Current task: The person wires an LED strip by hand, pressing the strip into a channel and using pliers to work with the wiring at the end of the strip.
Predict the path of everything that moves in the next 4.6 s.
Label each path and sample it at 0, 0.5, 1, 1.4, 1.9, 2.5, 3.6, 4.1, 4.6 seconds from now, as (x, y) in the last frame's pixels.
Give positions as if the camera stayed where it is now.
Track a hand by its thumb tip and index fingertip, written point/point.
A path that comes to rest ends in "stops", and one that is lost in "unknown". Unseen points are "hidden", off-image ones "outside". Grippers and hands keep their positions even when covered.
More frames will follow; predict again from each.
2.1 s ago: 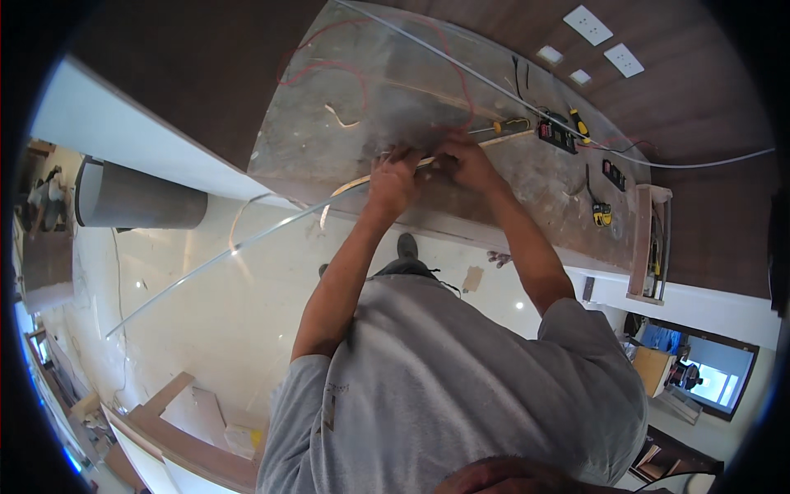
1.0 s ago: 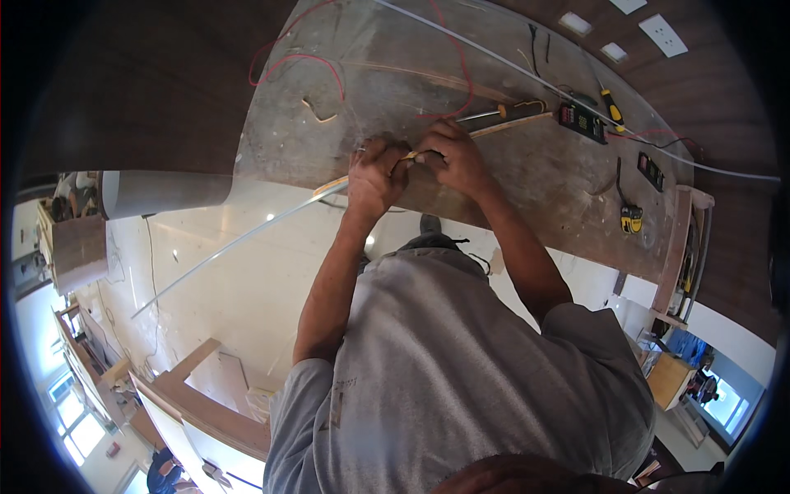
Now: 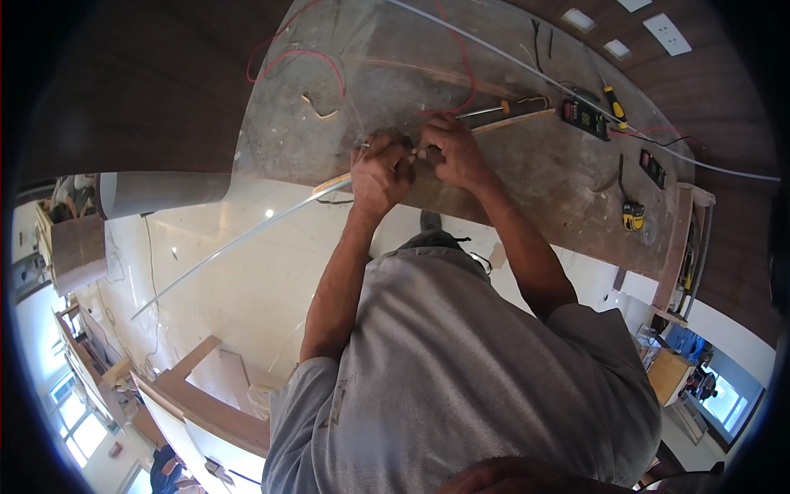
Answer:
left hand: (405, 158)/(407, 152) (395, 159)/(397, 144) (399, 160)/(399, 151) (402, 156)/(401, 146) (397, 156)/(401, 146) (397, 158)/(396, 150) (390, 146)/(391, 141) (397, 157)/(397, 145) (399, 155)/(396, 151)
right hand: (435, 150)/(430, 138) (427, 150)/(429, 141) (422, 154)/(417, 138) (424, 154)/(415, 145) (425, 151)/(419, 143) (420, 152)/(411, 143) stops

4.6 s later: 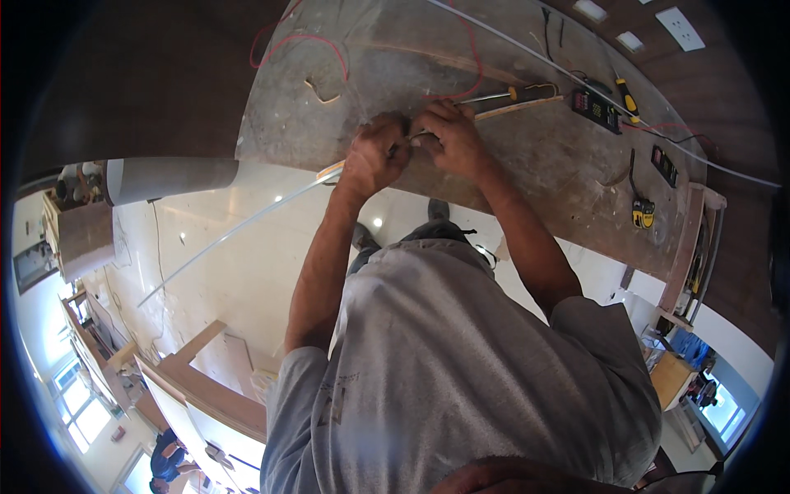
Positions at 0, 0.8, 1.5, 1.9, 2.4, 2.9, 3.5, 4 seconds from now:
right hand: (420, 138)/(415, 128) (426, 138)/(417, 133) (426, 138)/(415, 133) (428, 140)/(425, 129) (432, 137)/(431, 130) (435, 137)/(434, 126) (437, 134)/(429, 122) (431, 138)/(420, 126)

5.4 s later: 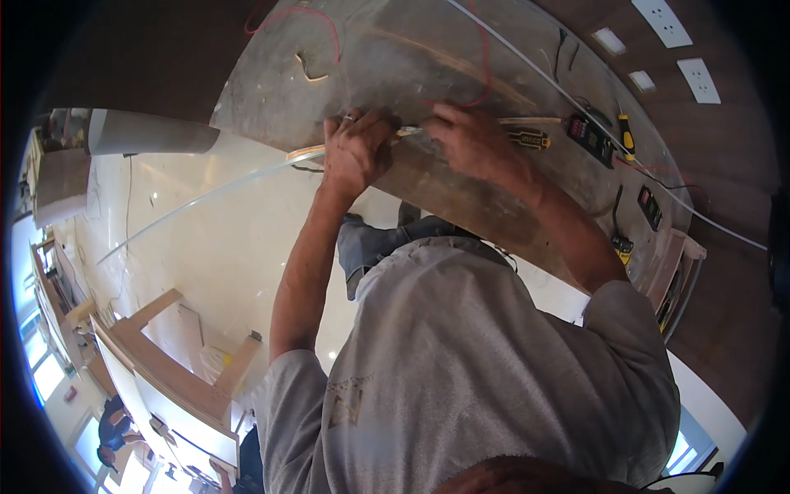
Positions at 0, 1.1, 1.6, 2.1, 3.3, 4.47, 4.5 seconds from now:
yellow LED strip: (406, 131) (407, 133) (410, 132) (403, 137) (412, 144) (392, 145) (391, 145)
long aluminium channel: (262, 172) (267, 172) (264, 172) (266, 171) (281, 165) (265, 171) (264, 172)
large black and yellow screwdriver: (506, 137) (500, 121) (500, 122) (495, 109) (523, 150) (505, 152) (504, 152)
left hand: (387, 137)/(394, 127) (392, 137)/(395, 130) (386, 140)/(391, 135) (387, 146)/(392, 134) (397, 155)/(397, 134) (372, 155)/(374, 141) (372, 155)/(374, 141)
right hand: (442, 138)/(432, 128) (439, 136)/(434, 131) (445, 132)/(435, 125) (445, 133)/(435, 127) (465, 158)/(445, 143) (440, 159)/(427, 149) (438, 160)/(425, 149)

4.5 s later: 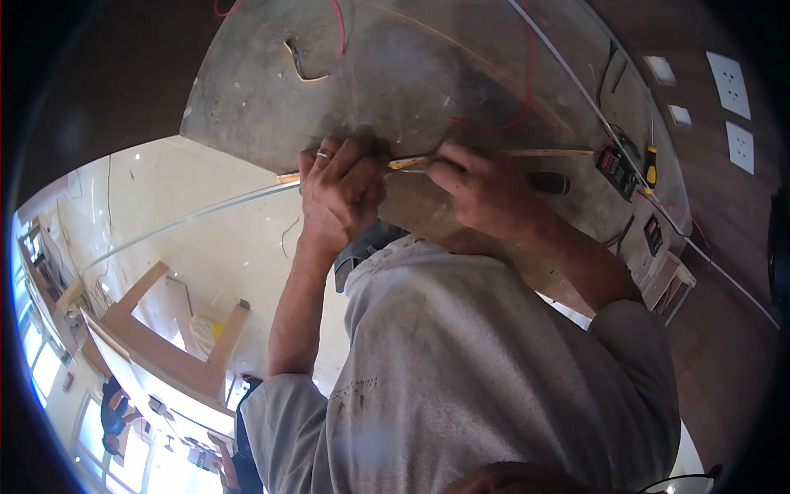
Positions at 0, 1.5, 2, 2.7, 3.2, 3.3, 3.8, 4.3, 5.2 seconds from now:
yellow LED strip: (402, 163) (403, 161) (403, 163) (456, 122) (451, 115) (447, 117) (437, 116) (419, 115) (421, 105)
long aluminium channel: (251, 196) (248, 197) (251, 196) (293, 149) (297, 140) (295, 147) (271, 158) (260, 163) (248, 156)
large black and yellow screwdriver: (528, 180) (524, 182) (533, 147) (540, 92) stops
left hand: (378, 172)/(383, 159) (387, 171)/(392, 156) (375, 173)/(384, 156) (432, 131)/(437, 115) (431, 112)/(432, 107) (432, 116)/(433, 109) (416, 111)/(407, 101) (402, 110)/(391, 102) (403, 99)/(395, 99)
right hand: (455, 183)/(441, 171) (446, 176)/(432, 165) (455, 156)/(444, 146) (474, 129)/(476, 110) (469, 123)/(467, 105) (466, 122)/(462, 105) (458, 123)/(456, 105) (447, 110)/(441, 106) (427, 90)/(418, 81)

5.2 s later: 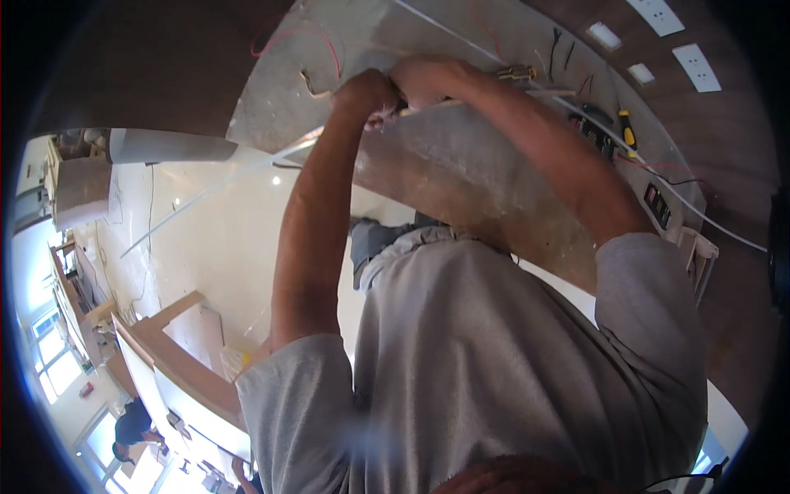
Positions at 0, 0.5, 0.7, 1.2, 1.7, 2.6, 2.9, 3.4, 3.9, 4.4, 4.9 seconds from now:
yellow LED strip: (405, 112) (397, 111) (376, 113) (328, 122) (343, 140) (402, 122) (399, 125) (396, 123) (405, 118) stops
long aluminium channel: (274, 157) (267, 158) (246, 169) (253, 171) (263, 173) (273, 166) stops
left hand: (391, 110)/(386, 110) (386, 111)/(373, 111) (348, 121)/(331, 116) (242, 143)/(236, 140) (141, 237)/(131, 216) (383, 131)/(384, 115) (378, 130)/(377, 119) (374, 127)/(377, 120) (390, 131)/(394, 108) (393, 127)/(399, 108) (397, 127)/(402, 106)
right hand: (406, 98)/(400, 94) (406, 100)/(402, 99) (413, 101)/(411, 96) (431, 103)/(430, 99) (437, 106)/(437, 104) (428, 119)/(424, 108) (423, 125)/(418, 113) (417, 131)/(414, 121) (469, 101)/(458, 86) (460, 103)/(447, 92) (455, 115)/(427, 106)

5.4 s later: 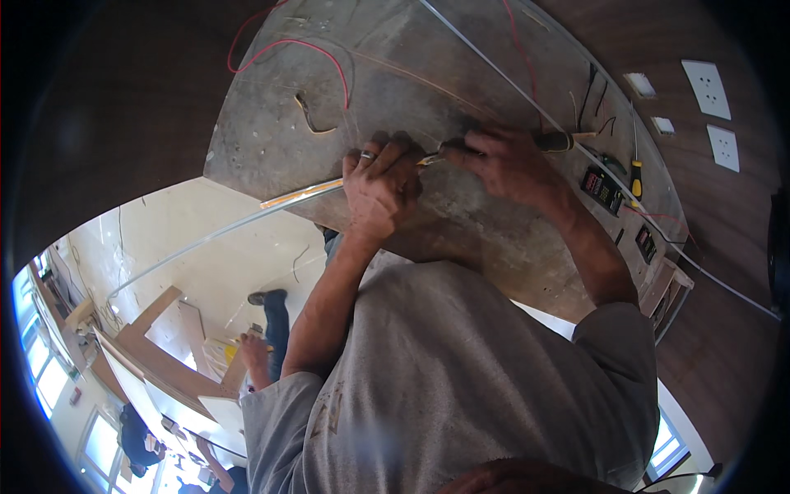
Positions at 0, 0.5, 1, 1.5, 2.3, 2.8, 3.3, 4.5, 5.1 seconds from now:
yellow LED strip: (423, 162) (424, 161) (422, 161) (419, 161) (427, 122) (407, 139) (407, 154) (399, 151) (398, 135)
long aluminium channel: (269, 211) (268, 212) (265, 211) (267, 214) (240, 206) (237, 204) (251, 209) (251, 209) (248, 202)
large black and yellow screwdriver: (532, 143) (529, 146) (532, 142) (533, 142) (500, 113) stops
left hand: (414, 168)/(421, 152) (415, 169)/(421, 151) (415, 170)/(421, 149) (412, 170)/(418, 150) (423, 140)/(419, 124) (391, 137)/(380, 121) (397, 153)/(392, 145) (394, 146)/(364, 129) (394, 132)/(365, 120)
right hand: (473, 165)/(448, 149) (470, 165)/(446, 151) (469, 162)/(450, 150) (469, 163)/(449, 148) (445, 127)/(438, 106) (421, 143)/(428, 130) (422, 154)/(422, 144) (415, 143)/(411, 138) (412, 135)/(404, 128)

